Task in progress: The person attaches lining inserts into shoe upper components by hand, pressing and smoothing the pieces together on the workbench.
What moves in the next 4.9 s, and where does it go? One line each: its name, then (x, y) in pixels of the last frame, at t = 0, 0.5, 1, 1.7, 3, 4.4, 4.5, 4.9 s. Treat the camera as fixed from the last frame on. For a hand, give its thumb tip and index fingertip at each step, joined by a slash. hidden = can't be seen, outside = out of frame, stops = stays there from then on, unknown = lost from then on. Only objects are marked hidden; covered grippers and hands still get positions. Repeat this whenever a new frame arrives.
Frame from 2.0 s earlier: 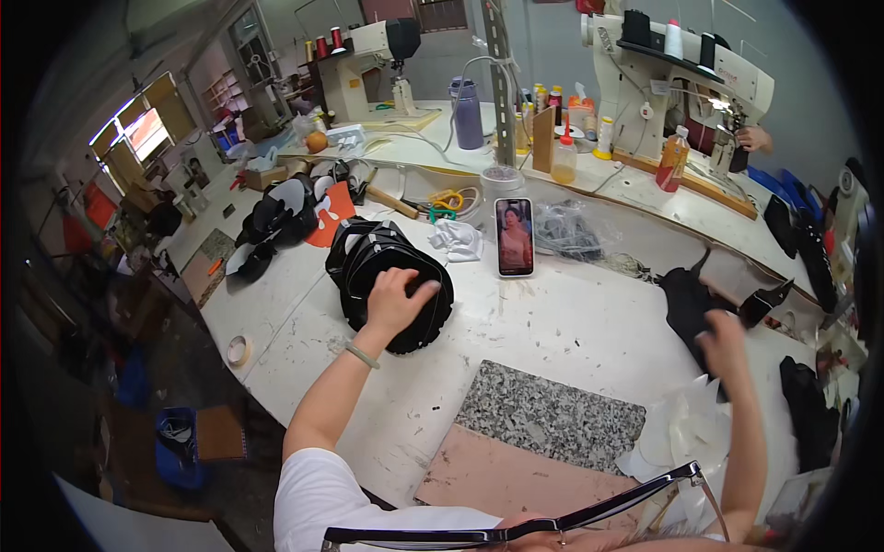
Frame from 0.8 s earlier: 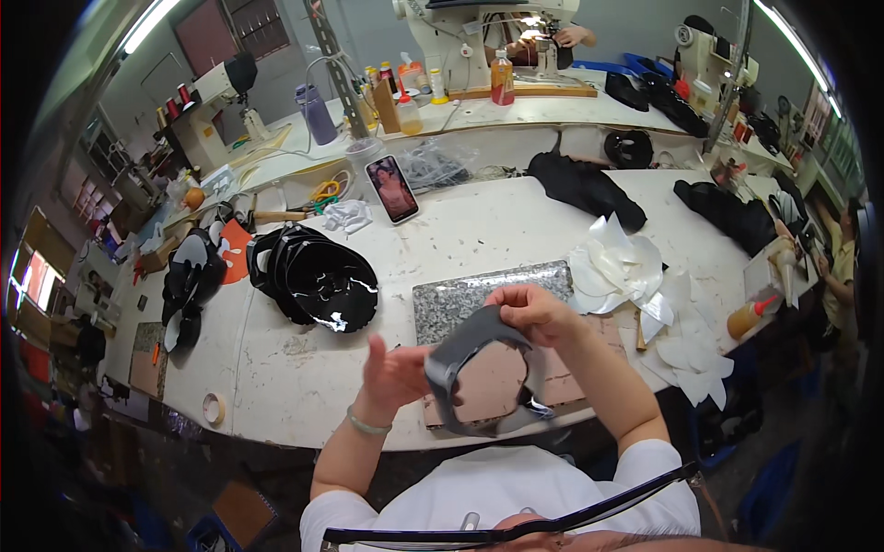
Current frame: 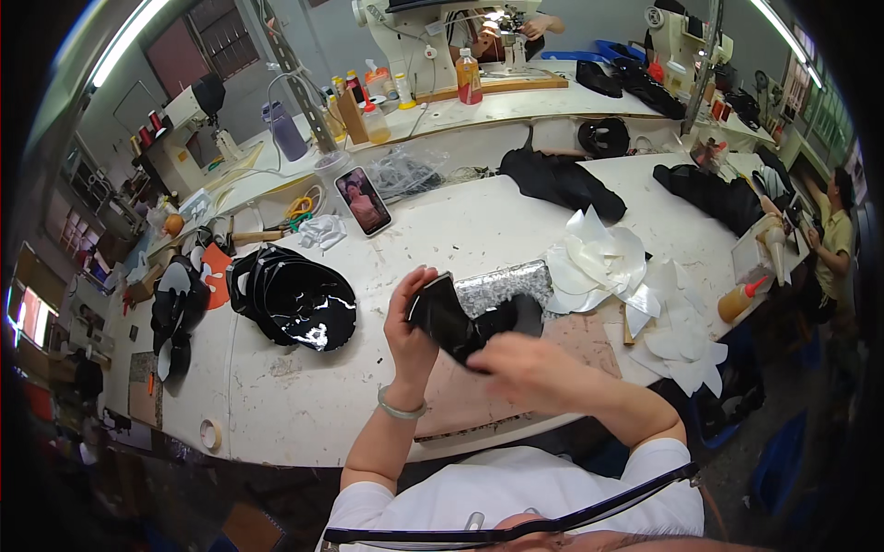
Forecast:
glossy black shoe upper: (470, 326) (490, 359) (475, 324) (434, 340) (425, 352) (455, 350) (459, 367) (476, 367)
left hand: (434, 301)/(427, 279) (465, 334)/(450, 303) (444, 326)/(444, 309) (457, 376)/(417, 325) (466, 373)/(434, 340) (477, 374)/(470, 353) (474, 385)/(473, 363) (426, 368)/(435, 349)
right hand: (487, 387)/(484, 369) (491, 344)/(504, 338) (513, 348)/(513, 342) (493, 376)/(488, 359) (484, 388)/(493, 383) (507, 366)/(503, 350) (527, 346)/(511, 323) (511, 365)/(492, 348)

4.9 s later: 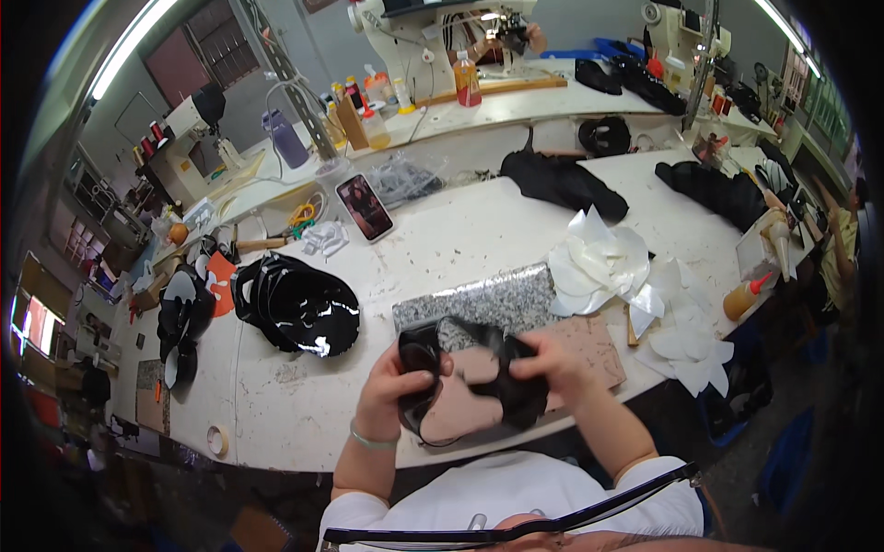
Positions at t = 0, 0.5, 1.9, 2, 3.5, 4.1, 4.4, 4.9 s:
glossy black shoe upper: (477, 373) (487, 361) (494, 333) (494, 333) (499, 295) (501, 292) (494, 299) (474, 315)
long white heel insert: hidden hidden (724, 351) (712, 346) (540, 332) (540, 335) (531, 348) (506, 376)
left hand: (426, 375)/(436, 356) (411, 332)/(418, 304) (614, 343)/(616, 307) (572, 320)/(571, 287) (505, 339)/(514, 321) (510, 341)/(519, 324) (515, 354)/(519, 338) (492, 390)/(495, 377)
right hand: (514, 370)/(495, 353) (535, 349)/(536, 326) (764, 323)/(762, 309) (752, 329)/(751, 313) (536, 322)/(542, 301) (536, 325)/(540, 310) (532, 338)/(536, 325) (506, 362)/(501, 350)

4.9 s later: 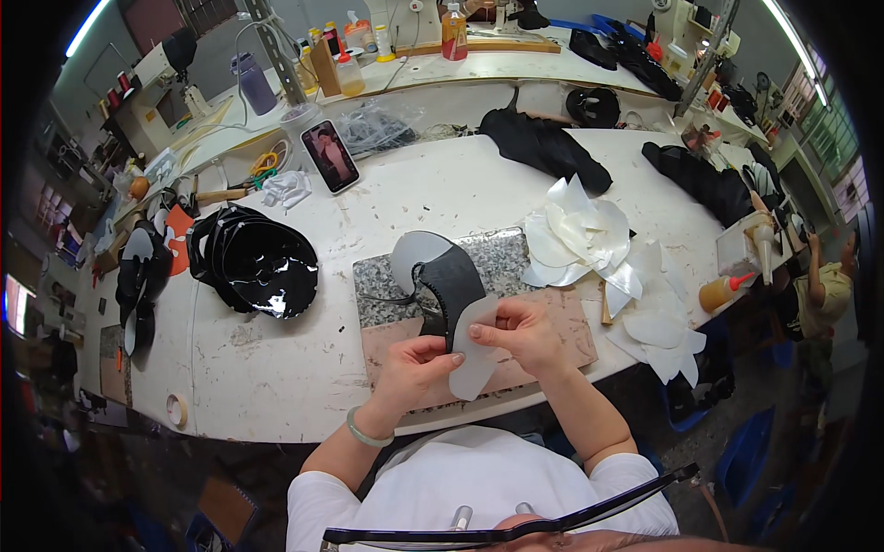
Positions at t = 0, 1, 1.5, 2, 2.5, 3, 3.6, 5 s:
glossy black shoe upper: (442, 279) (429, 270) (425, 264) (427, 262) (434, 261) (435, 259) (436, 260) (400, 289)
long white heel insert: (474, 348) (448, 333) (452, 330) (452, 331) (457, 326) (450, 329) (444, 332) (424, 322)
left hand: (458, 362)/(461, 348) (437, 339)/(439, 337) (443, 340)/(443, 339) (442, 343)/(443, 346) (443, 335)/(440, 348) (436, 334)/(436, 344) (428, 330)/(434, 330) (430, 329)/(431, 313)
right hand: (475, 334)/(470, 320) (450, 336)/(443, 305) (453, 339)/(443, 303) (452, 342)/(443, 307) (450, 334)/(452, 302) (454, 340)/(447, 303) (444, 334)/(444, 303) (456, 342)/(467, 335)

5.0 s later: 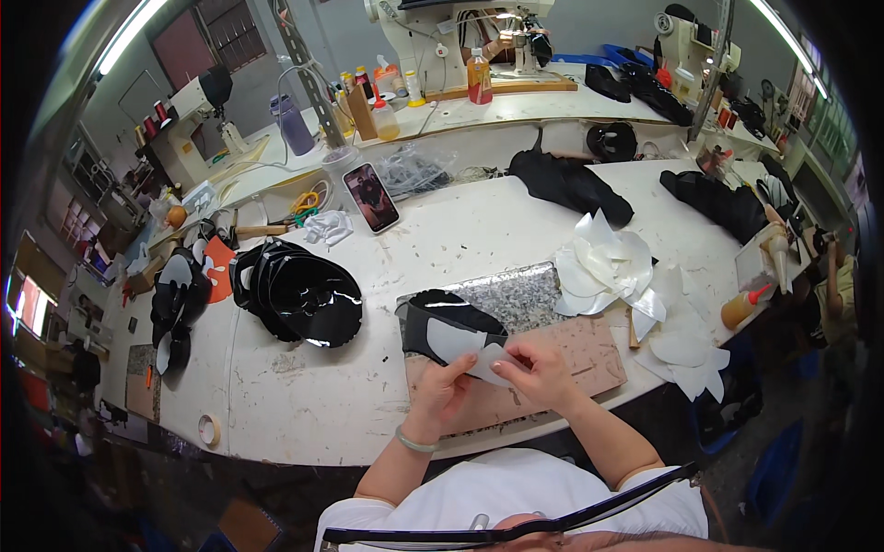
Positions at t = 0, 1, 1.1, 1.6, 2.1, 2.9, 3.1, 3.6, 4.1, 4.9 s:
glossy black shoe upper: (445, 320) (450, 333) (451, 330) (459, 320) (464, 304) (467, 297) (477, 296) (495, 339) (486, 345) (493, 358)
long white heel insert: (467, 351) (484, 373) (480, 370) (470, 370) (472, 341) hidden hidden hidden hidden hidden
left hand: (473, 357)/(473, 343) (478, 364)/(477, 350) (473, 363)/(473, 348) (460, 355)/(459, 351) (467, 349)/(469, 352) (443, 332)/(441, 301) (466, 338)/(440, 285) (452, 351)/(465, 338) (465, 330)/(470, 319) (501, 344)/(496, 341)
right hand: (497, 367)/(507, 362) (489, 361)/(492, 347) (487, 364)/(486, 352) (480, 357)/(481, 351) (481, 332)/(482, 322) (503, 307)/(496, 268) (512, 301)/(503, 255) (536, 316)/(513, 276) (512, 334)/(495, 294) (525, 348)/(520, 343)

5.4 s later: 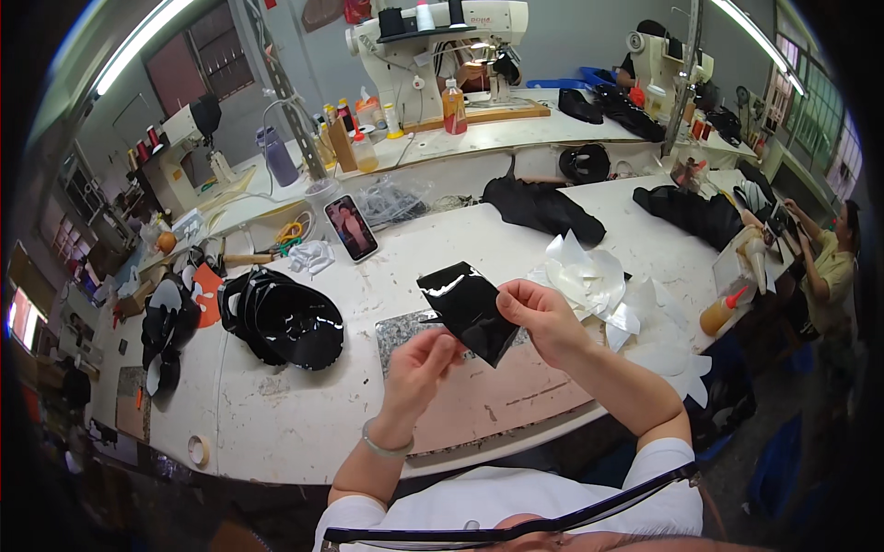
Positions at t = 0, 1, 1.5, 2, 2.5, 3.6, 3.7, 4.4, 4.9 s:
glossy black shoe upper: (468, 312) (458, 335) (451, 347) (432, 340) (432, 340) (432, 340) (432, 340) (443, 343) (447, 344)
white half-round toe insert: hidden hidden hidden (550, 305) (557, 256) (429, 416) (434, 421) (439, 380) (438, 378)
left hand: (447, 338)/(452, 342) (447, 355)/(442, 362) (430, 315)/(435, 312) (547, 298)/(550, 279) (552, 273)/(552, 268) (421, 418)/(418, 389) (424, 424)/(423, 391) (417, 376)/(413, 349) (406, 372)/(398, 347)
right hand: (501, 295)/(488, 303) (476, 299)/(460, 321) (552, 301)/(552, 296) (569, 296)/(571, 295) (658, 283)/(654, 275) (522, 348)/(522, 320) (478, 387)/(475, 359) (449, 388)/(463, 366) (461, 395)/(475, 377)

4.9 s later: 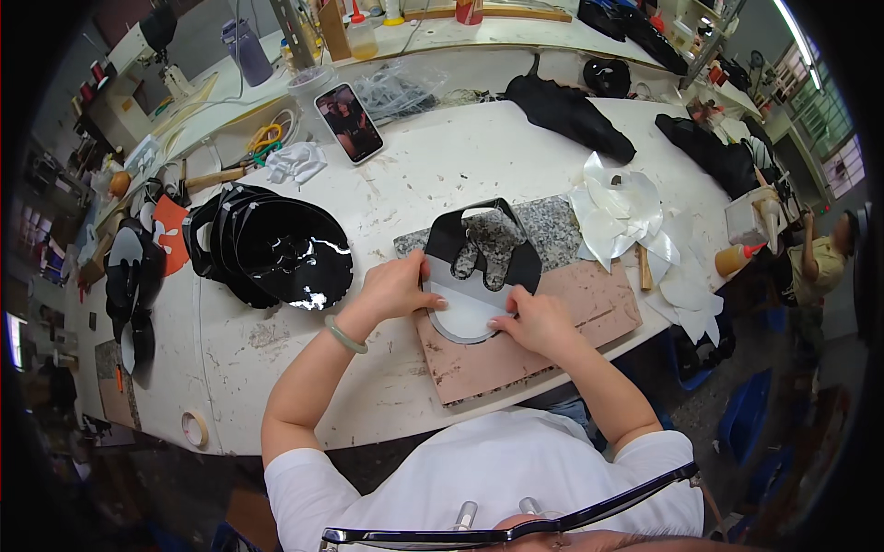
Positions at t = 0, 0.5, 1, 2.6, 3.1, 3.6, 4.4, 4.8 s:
glossy black shoe upper: (479, 265) (470, 254) (469, 310) (479, 274) (492, 283) (500, 284) (550, 267) (562, 265)
white half-round toe insert: (464, 304) (460, 294) (507, 319) hidden hidden hidden hidden hidden
black fabric lining piece: (569, 115) (569, 115) (570, 114) (591, 121) stops
left hand: (432, 300)/(420, 270) (427, 254)/(419, 254) (441, 362)/(440, 363) (450, 327)/(467, 303) (482, 345)/(489, 334) (479, 332)/(489, 315) (535, 295)/(550, 285) (551, 285)/(574, 284)
right hand: (499, 326)/(514, 305) (436, 350)/(440, 310) (586, 121)/(588, 118) (501, 313)/(502, 303) (524, 318)/(519, 310) (527, 343)/(518, 322) (611, 311)/(595, 280) (611, 298)/(600, 266)

